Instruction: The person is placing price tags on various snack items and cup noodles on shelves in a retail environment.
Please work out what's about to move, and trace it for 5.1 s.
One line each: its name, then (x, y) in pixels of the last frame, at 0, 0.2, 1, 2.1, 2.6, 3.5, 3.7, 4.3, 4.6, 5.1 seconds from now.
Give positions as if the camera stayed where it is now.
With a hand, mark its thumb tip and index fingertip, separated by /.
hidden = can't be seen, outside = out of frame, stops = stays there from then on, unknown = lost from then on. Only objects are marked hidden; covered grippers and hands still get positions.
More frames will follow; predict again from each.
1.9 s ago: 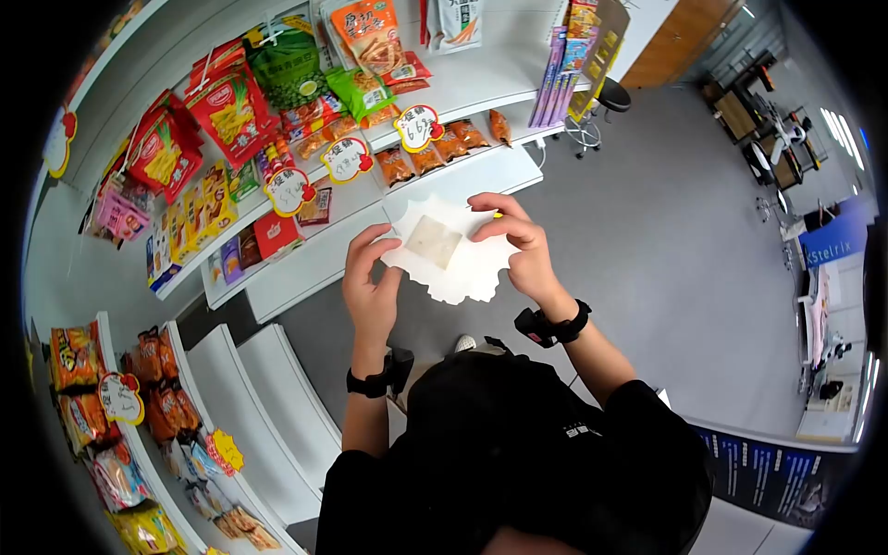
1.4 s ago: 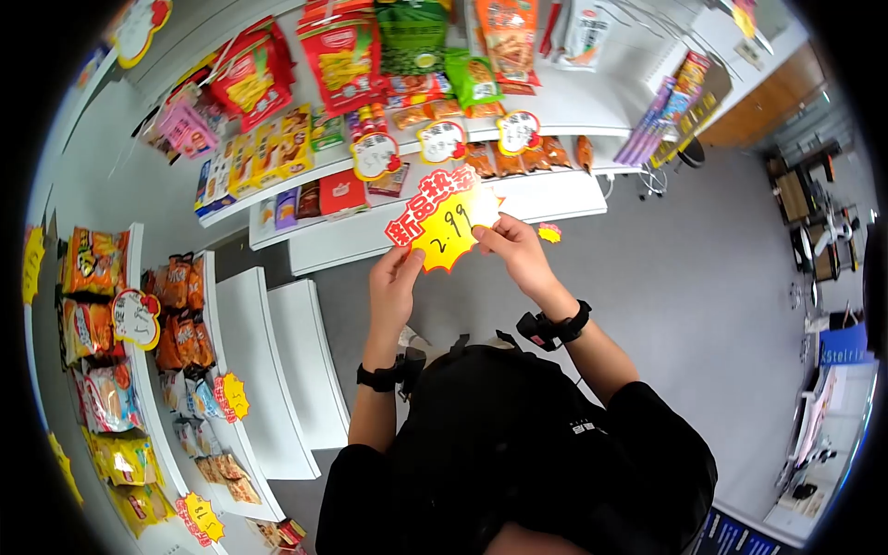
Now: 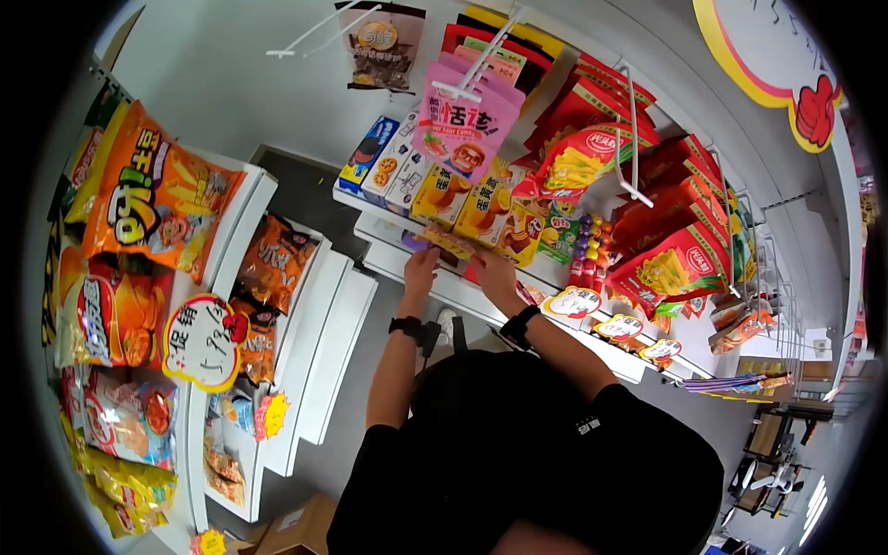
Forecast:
yellow and red starburst price tag marked 28.88: (588, 372) (588, 372) (588, 372) (588, 372) (588, 372) (588, 372) (588, 372) (583, 373) (582, 374) (600, 391)
left hand: (437, 250)/(435, 249) (443, 244)/(444, 249) (445, 259)/(444, 268) (533, 403)/(529, 404) (620, 398)/(615, 399) (607, 413)/(608, 416) (602, 405)/(602, 408) (601, 394)/(601, 395) (596, 385)/(594, 380) (594, 389)/(595, 382)
right hand: (473, 260)/(476, 257) (475, 256)/(482, 259) (528, 347)/(527, 349) (605, 499)/(600, 494) (652, 488)/(648, 486) (613, 392)/(612, 392) (597, 384)/(597, 382) (584, 375)/(590, 372) (585, 375)/(586, 371) (609, 389)/(609, 390)

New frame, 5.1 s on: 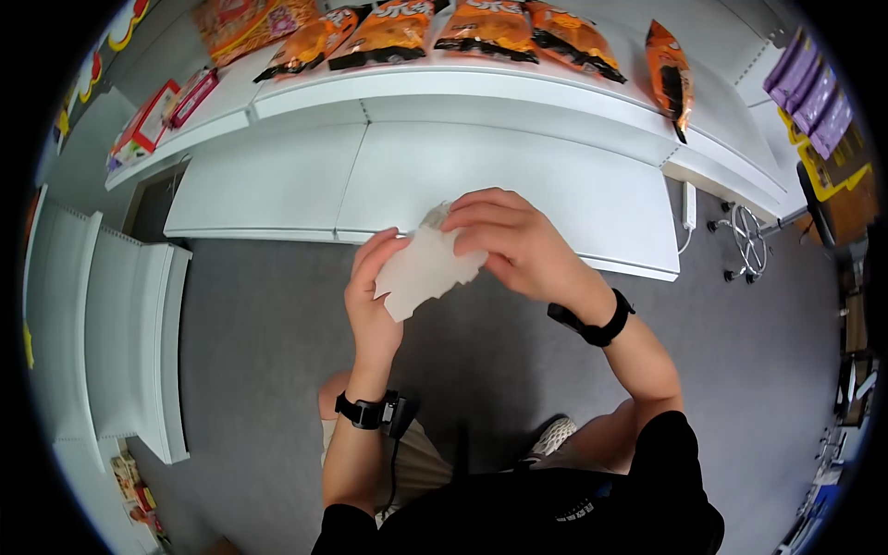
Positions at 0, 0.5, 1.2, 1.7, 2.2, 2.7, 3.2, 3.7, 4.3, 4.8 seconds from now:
yellow and red starburst price tag marked 28.88: (429, 265) (426, 274) (410, 197) (433, 273) (442, 292) (444, 283) (453, 278) (458, 278) (482, 286) (451, 261)
left hand: (417, 270)/(407, 241) (406, 281)/(400, 262) (374, 263)/(350, 229) (382, 266)/(372, 241) (419, 259)/(412, 245) (419, 258)/(413, 254) (419, 259)/(414, 252) (416, 274)/(417, 246) (421, 270)/(423, 267) (422, 272)/(424, 241)
right hand: (491, 251)/(469, 246) (480, 252)/(448, 232) (465, 193)/(437, 174) (443, 245)/(421, 234) (441, 254)/(420, 228) (455, 264)/(456, 274) (467, 251)/(471, 266) (474, 248)/(477, 263) (463, 233)/(469, 251) (485, 197)/(451, 221)

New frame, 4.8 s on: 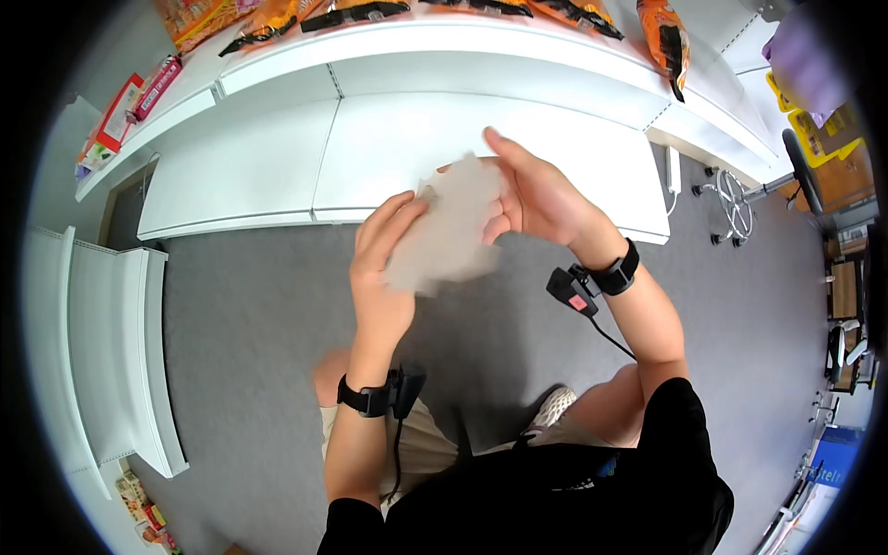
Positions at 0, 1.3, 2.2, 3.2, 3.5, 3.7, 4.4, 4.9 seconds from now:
yellow and red starburst price tag marked 28.88: (447, 226) (460, 17) stops
left hand: (415, 241)/(415, 207) (418, 254)/(416, 213) (294, 378)/(315, 338) unknown
right hand: (484, 152)/(445, 182) (502, 52)/(528, 78) (438, 21)/(455, 79) unknown

